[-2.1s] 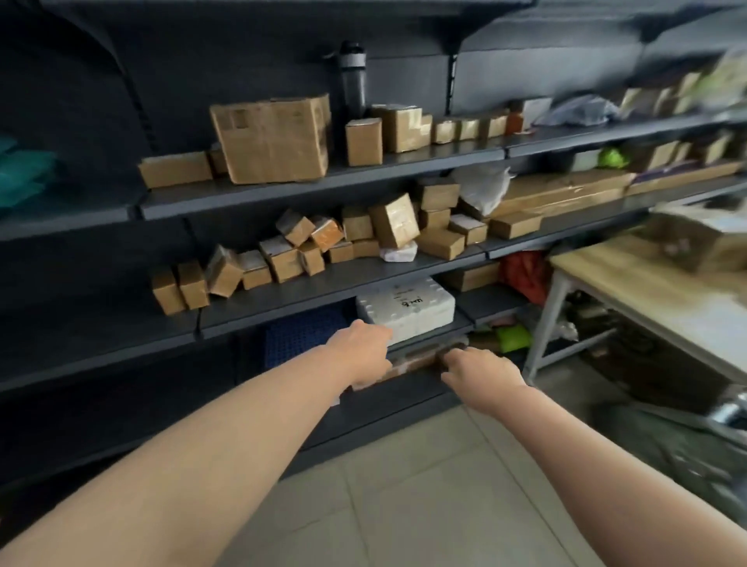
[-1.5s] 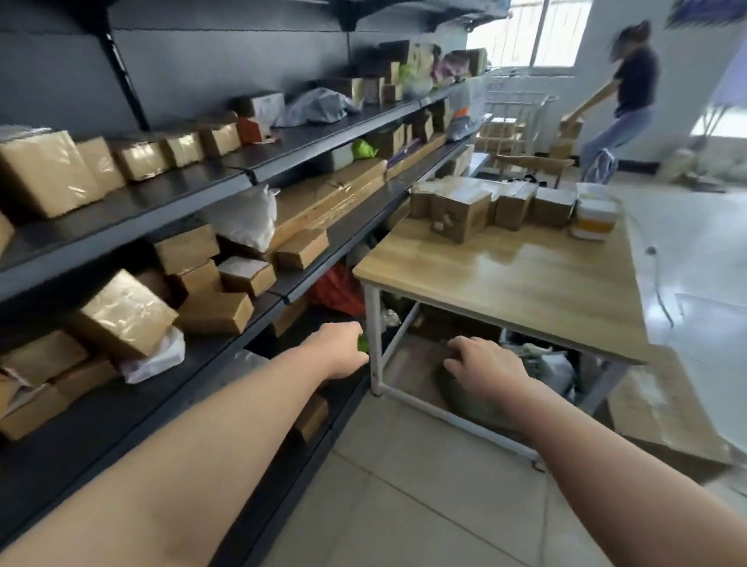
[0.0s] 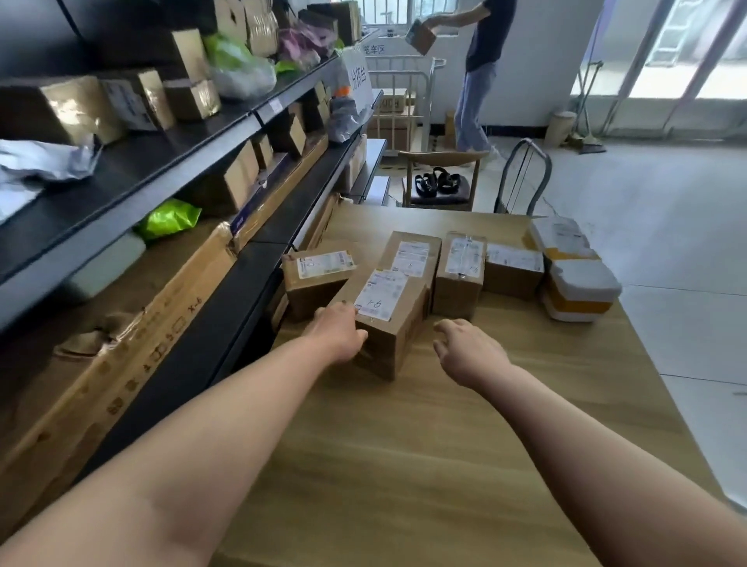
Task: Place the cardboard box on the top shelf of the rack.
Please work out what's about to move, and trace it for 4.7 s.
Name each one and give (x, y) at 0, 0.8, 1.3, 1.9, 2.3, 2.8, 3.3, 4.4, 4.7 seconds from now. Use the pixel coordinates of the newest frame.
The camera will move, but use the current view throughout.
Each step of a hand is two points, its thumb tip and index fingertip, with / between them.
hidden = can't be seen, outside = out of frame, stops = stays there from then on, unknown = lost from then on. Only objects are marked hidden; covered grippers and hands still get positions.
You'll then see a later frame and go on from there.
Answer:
cube-shaped cardboard box with white label and printed side: (382, 318) (378, 318) (400, 396) (435, 485) (436, 482) (439, 486) outside hidden hidden
left hand: (365, 328)/(353, 305) (361, 313)/(353, 282) (387, 410)/(365, 364) (425, 522)/(389, 458) (423, 515)/(389, 453) (423, 522)/(383, 469) outside unknown
right hand: (434, 337)/(434, 320) (392, 313)/(399, 290) (426, 392)/(420, 358) (475, 483)/(458, 439) (476, 481)/(462, 437) (479, 485)/(470, 434) outside unknown

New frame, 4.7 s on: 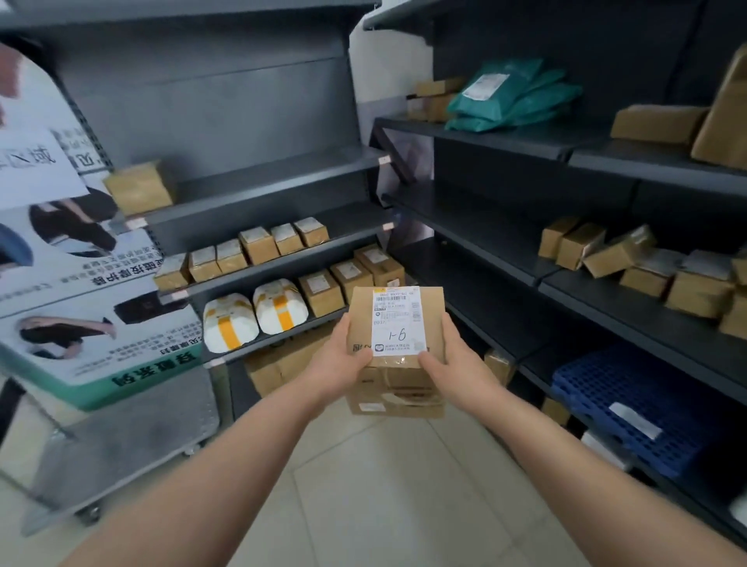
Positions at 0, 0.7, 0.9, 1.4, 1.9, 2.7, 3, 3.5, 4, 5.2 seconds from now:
cube-shaped cardboard box with white label and printed side: (397, 348) (318, 252) (289, 228) (201, 161) (198, 159) (186, 148) (189, 157) hidden hidden hidden
left hand: (371, 345)/(345, 306) (297, 251)/(273, 236) (268, 225)/(248, 212) (182, 155)/(161, 141) (181, 157)/(171, 142) (205, 157)/(202, 133) (261, 178)/(265, 160) (401, 237)/(413, 220) (654, 400)/(689, 383) unknown
right hand: (420, 351)/(432, 298) (330, 241)/(332, 210) (300, 216)/(304, 187) (213, 150)/(217, 134) (216, 152)/(206, 137) (238, 169)/(238, 148) (292, 192)/(297, 179) (429, 257)/(446, 242) (706, 477)/outside unknown

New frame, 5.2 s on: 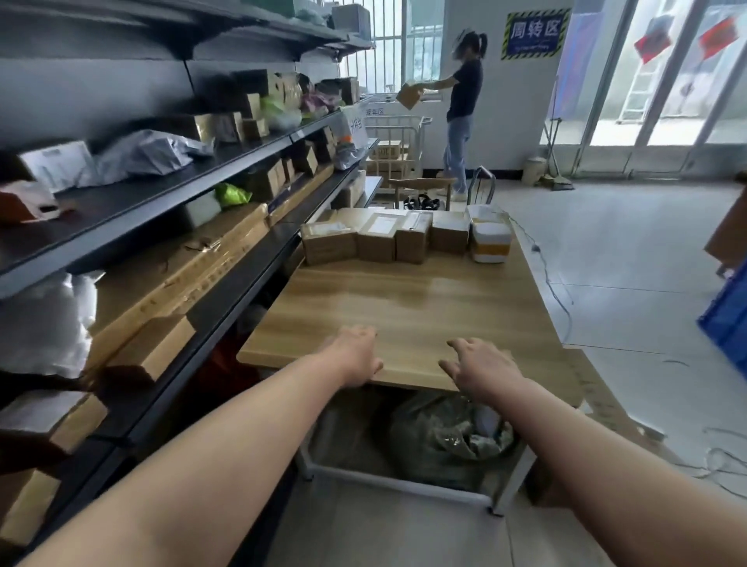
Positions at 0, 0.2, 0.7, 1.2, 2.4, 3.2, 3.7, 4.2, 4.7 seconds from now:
oblong cardboard box with white label and glossy tape: (328, 241) (328, 241) (328, 241) (328, 241) (330, 246) (352, 293) (361, 310) (364, 311) (360, 315)
left hand: (383, 357)/(375, 327) (388, 302)/(378, 278) (356, 274)/(347, 259) (317, 238)/(311, 232) (321, 245)/(308, 233) (352, 295)/(323, 288) (350, 300)/(333, 296) (347, 308)/(333, 293) (344, 313)/(325, 302)
right hand: (441, 355)/(449, 339) (440, 305)/(446, 292) (402, 276)/(406, 268) (348, 241)/(355, 236) (339, 241)/(334, 234) (362, 280)/(358, 279) (375, 306)/(374, 287) stops

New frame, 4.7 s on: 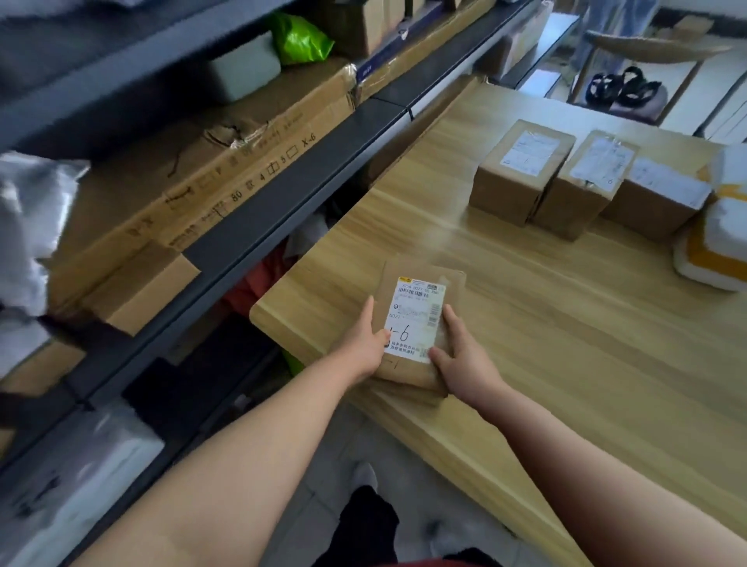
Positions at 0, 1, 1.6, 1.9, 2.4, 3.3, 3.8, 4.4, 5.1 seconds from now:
oblong cardboard box with white label and glossy tape: (414, 327) outside hidden hidden hidden hidden hidden hidden hidden
left hand: (386, 327)/(368, 292) outside unknown
right hand: (431, 348)/(445, 300) outside unknown

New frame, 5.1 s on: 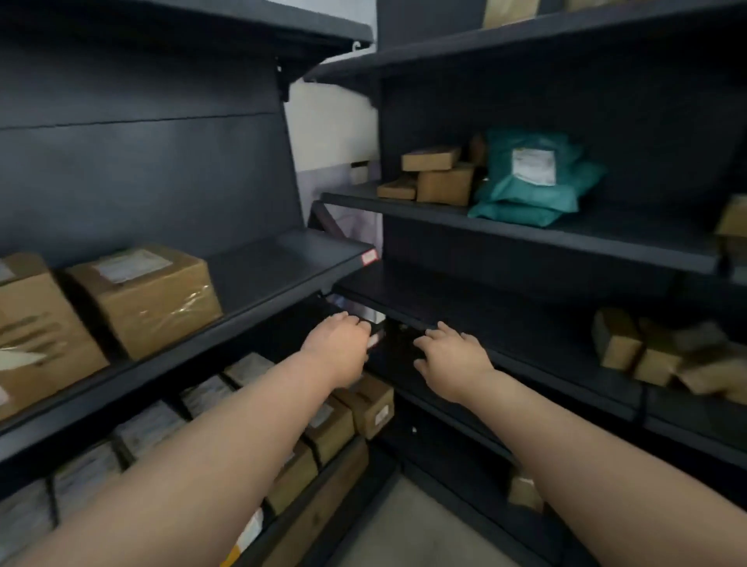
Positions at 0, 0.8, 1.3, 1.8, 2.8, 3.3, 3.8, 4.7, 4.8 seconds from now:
left hand: (367, 351)/(364, 329) outside unknown
right hand: (414, 357)/(414, 339) outside unknown

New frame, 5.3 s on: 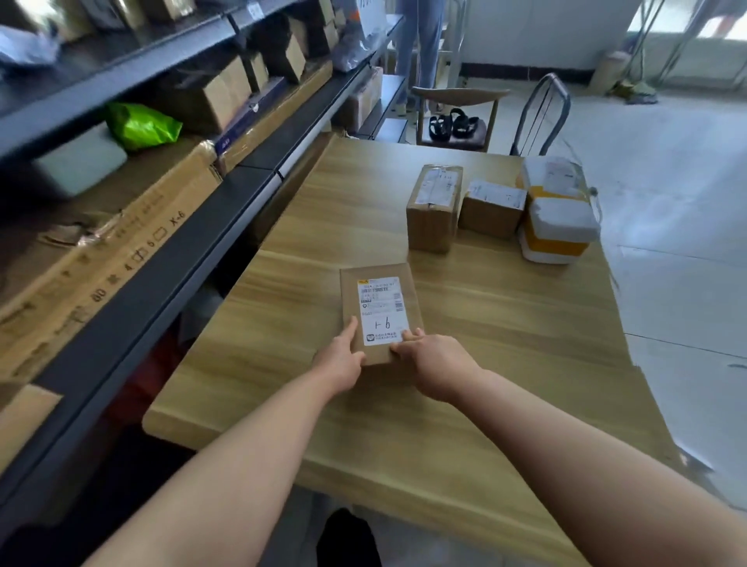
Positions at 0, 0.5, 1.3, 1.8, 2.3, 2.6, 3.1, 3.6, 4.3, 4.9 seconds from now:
plain oblong cardboard box with white label: (382, 323) (388, 353) (391, 352) (333, 422) outside hidden hidden hidden hidden hidden
left hand: (361, 352)/(351, 314) (366, 378)/(353, 332) (368, 385)/(342, 339) (329, 483)/(276, 441) outside unknown
right hand: (410, 361)/(386, 342) (413, 380)/(412, 334) (407, 389)/(423, 338) (376, 463)/(375, 386) outside unknown

